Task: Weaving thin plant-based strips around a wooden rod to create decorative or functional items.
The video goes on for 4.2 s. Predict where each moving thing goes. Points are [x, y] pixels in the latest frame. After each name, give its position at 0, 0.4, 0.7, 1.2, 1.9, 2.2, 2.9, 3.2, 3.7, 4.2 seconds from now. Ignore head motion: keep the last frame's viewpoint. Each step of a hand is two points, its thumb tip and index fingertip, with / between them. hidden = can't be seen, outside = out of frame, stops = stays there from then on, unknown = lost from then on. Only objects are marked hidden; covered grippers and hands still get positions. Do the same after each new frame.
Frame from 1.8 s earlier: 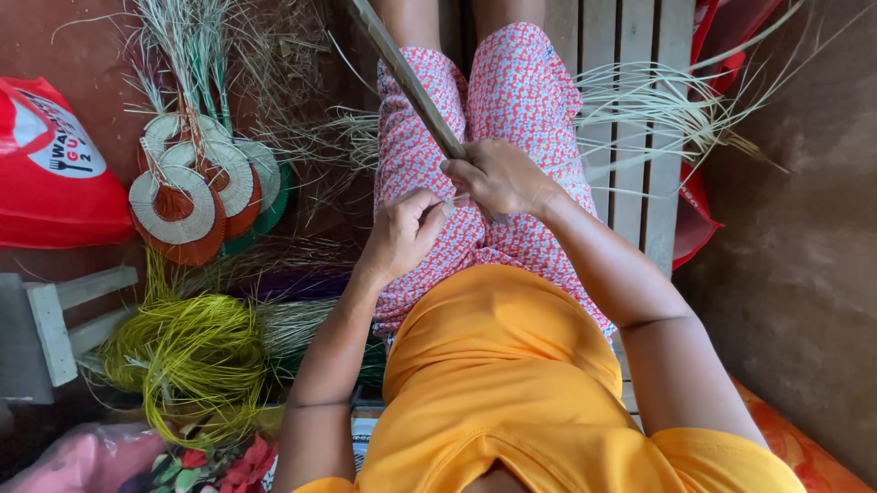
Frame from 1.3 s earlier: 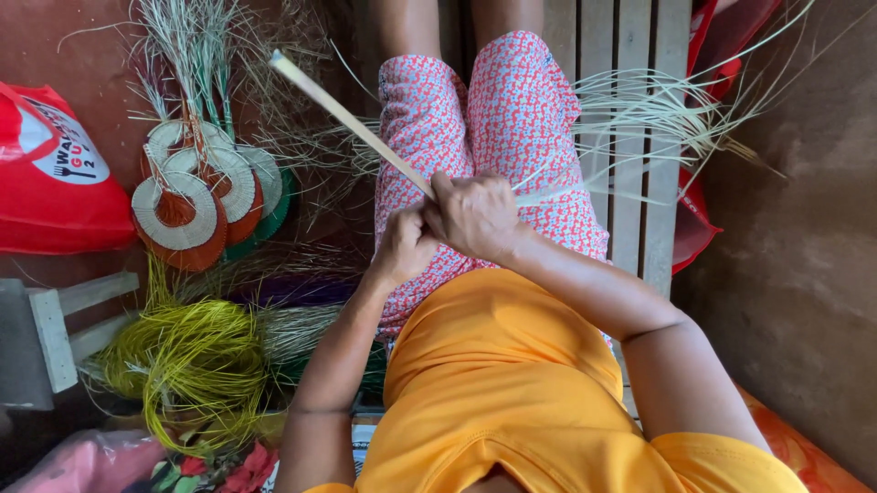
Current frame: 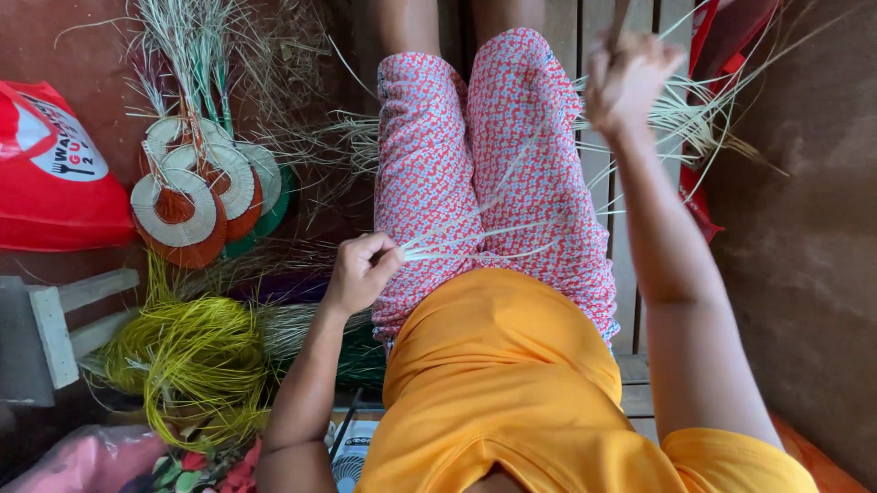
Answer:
flat wooden stick: [618, 22] [417, 121] [385, 136] [392, 134] [414, 84] outside [460, 36] outside [440, 5] outside
few pale plant strips: [486, 233] [465, 216] [453, 211] [467, 206] [475, 210] [492, 223] [454, 187] [441, 178] [455, 148] [451, 152]
left hand: [400, 256]/[394, 261] [424, 222]/[414, 240] [440, 221]/[433, 229] [439, 227]/[441, 232] [441, 219]/[434, 241] [422, 272]/[407, 290] [439, 164]/[443, 144] [377, 207]/[330, 120] [450, 155]/[451, 155] [442, 161]/[448, 162]
right hand: [598, 49]/[601, 36] [441, 182]/[450, 206] [429, 208]/[443, 212] [436, 201]/[447, 199] [443, 152]/[450, 154] [542, 74]/[550, 80] [463, 119]/[480, 132] [489, 87]/[505, 86] [451, 114]/[470, 125] [452, 98]/[458, 131]

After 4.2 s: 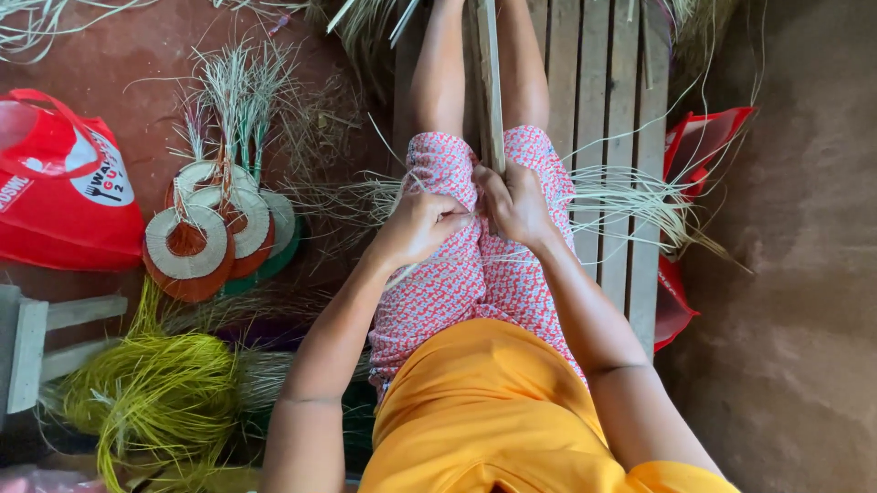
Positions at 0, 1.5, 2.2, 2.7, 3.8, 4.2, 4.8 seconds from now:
flat wooden stick: [492, 99] [478, 124] [726, 97] [476, 123] [578, 100] [540, 105] [476, 115]
few pale plant strips: [471, 215] [463, 218] [500, 228] [455, 221] [469, 235] [405, 201] [472, 209]
left hand: [462, 222]/[467, 223] [450, 225]/[461, 229] [400, 270]/[404, 272] [444, 233]/[452, 229] [367, 315]/[374, 327] [205, 208]/[118, 185] [467, 211]/[468, 219]
right hand: [479, 173]/[480, 199] [465, 189]/[472, 190] [693, 129]/[693, 131] [457, 203]/[469, 220] [547, 147]/[551, 154] [532, 154]/[536, 159] [481, 183]/[487, 184]

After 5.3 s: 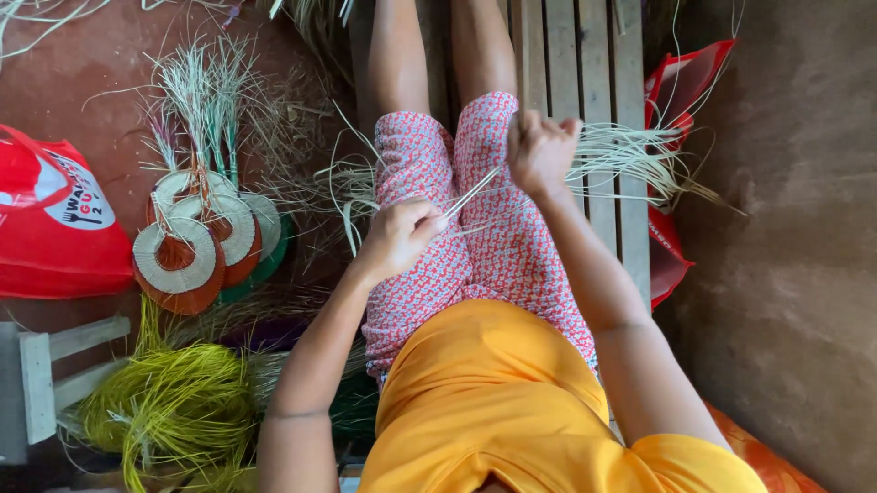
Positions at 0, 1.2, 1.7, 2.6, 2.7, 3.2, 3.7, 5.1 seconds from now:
flat wooden stick: [525, 75] [465, 81] [642, 60] [482, 86] [523, 67] [695, 66] [783, 83] [585, 93]
few pale plant strips: [469, 196] [448, 211] [418, 225] [433, 221] [435, 225] [398, 231] [290, 194] [410, 216]
left hand: [440, 222]/[438, 234] [434, 226]/[434, 241] [329, 268]/[327, 291] [401, 264]/[394, 281] [380, 292]/[371, 303] [97, 338]/[107, 335] [19, 255]/[21, 262] [365, 225]/[369, 232]
right hand: [510, 120]/[520, 129] [447, 148]/[453, 151] [601, 109]/[609, 117] [468, 134]/[474, 136] [506, 120]/[509, 122] [660, 113]/[658, 116] [727, 115]/[718, 119] [606, 151]/[614, 151]

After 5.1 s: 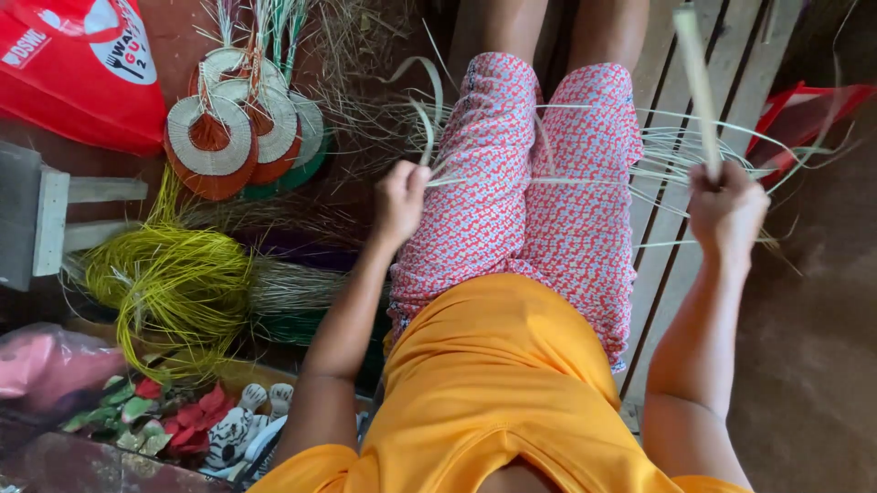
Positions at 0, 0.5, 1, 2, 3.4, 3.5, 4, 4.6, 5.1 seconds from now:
flat wooden stick: [702, 103] [643, 122] [598, 123] [475, 134] [515, 60] [516, 59] [625, 56] [681, 77] [555, 54]
few pale plant strips: [473, 178] [529, 171] [525, 195] [594, 211] [488, 217] [483, 217] [529, 207] [490, 191] [511, 216]
left hand: [425, 174]/[425, 181] [503, 179]/[498, 186] [507, 191]/[502, 196] [507, 212]/[502, 220] [513, 211]/[497, 200] [508, 212]/[494, 204] [505, 229]/[472, 246] [471, 204]/[446, 219] [505, 227]/[477, 246]
right hand: [699, 172]/[706, 174] [590, 200]/[586, 199] [542, 178]/[542, 191] [499, 196]/[512, 197] [512, 148]/[521, 156] [512, 146]/[521, 159] [599, 111]/[599, 125] [629, 137]/[611, 128] [533, 131]/[537, 141]

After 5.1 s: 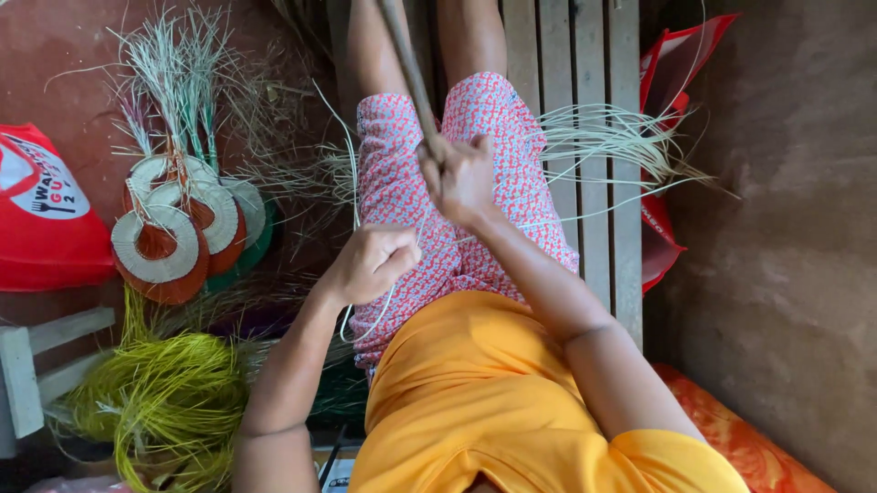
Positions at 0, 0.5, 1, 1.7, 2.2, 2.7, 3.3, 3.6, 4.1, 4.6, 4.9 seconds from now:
flat wooden stick: [411, 75] [504, 51] [422, 79] [612, 56] [394, 89] [495, 54] [454, 71] [421, 86] [493, 67] [642, 69] [497, 111]
few pale plant strips: [422, 233] [357, 165] [428, 192] [398, 202] [390, 190] [399, 209] [375, 199] [434, 187] [445, 206] [323, 200] [365, 205]
left hand: [415, 246]/[396, 272] [232, 210]/[197, 191] [429, 193]/[434, 197] [248, 254]/[255, 252] [391, 210]/[388, 206] [328, 291]/[318, 287] [207, 154]/[164, 156] [432, 187]/[432, 196] [415, 233]/[412, 242] outside [292, 236]/[283, 237]
right hand: [419, 148]/[428, 155] [498, 107]/[505, 119] [430, 153]/[441, 161] [598, 98]/[599, 108] [396, 178]/[403, 186] [481, 97]/[482, 113] [468, 126]/[476, 137] [438, 154]/[448, 163] [493, 126]/[499, 132] [595, 107]/[591, 117] [508, 164]/[505, 162]

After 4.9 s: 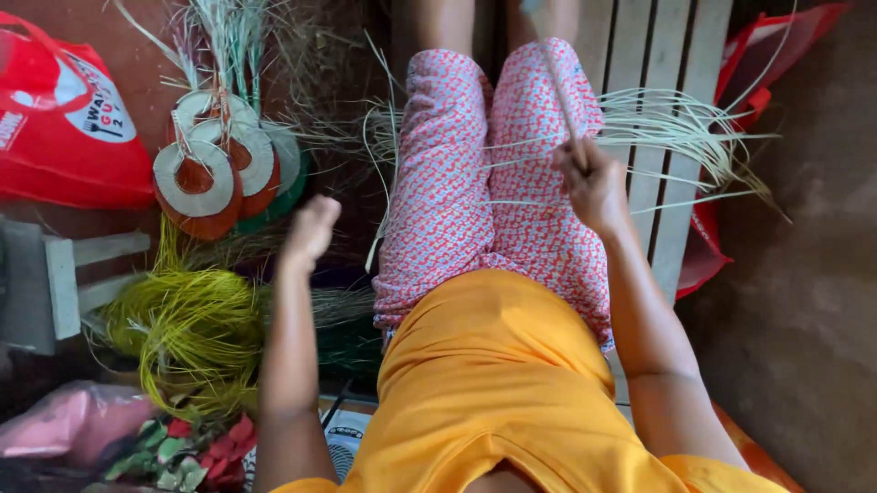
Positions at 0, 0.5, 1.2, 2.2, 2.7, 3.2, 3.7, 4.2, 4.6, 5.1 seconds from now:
flat wooden stick: [560, 96] [555, 86] [443, 98] [560, 78] [623, 63] [462, 83] [472, 79] [459, 77] [600, 53] [582, 56]
few pale plant strips: [404, 178] [399, 188] [423, 190] [505, 218] [511, 203] [453, 223] [458, 222] [448, 236] [482, 222] [451, 193]
left hand: [329, 199]/[319, 199] [388, 214]/[394, 233] [435, 212]/[426, 226] [459, 248]/[448, 260] [436, 203]/[418, 164] [473, 199]/[467, 205] [477, 209]/[461, 205] [475, 216]/[451, 231] [428, 281]/[409, 286] [424, 230]/[402, 241]
right hand: [562, 154]/[559, 151] [540, 152]/[533, 165] [454, 174]/[476, 197] [560, 123]/[561, 124] [614, 108]/[614, 125] [476, 163]/[490, 177] [479, 160]/[493, 175] [474, 146]/[485, 162] [587, 96]/[585, 104] [566, 117]/[546, 109]

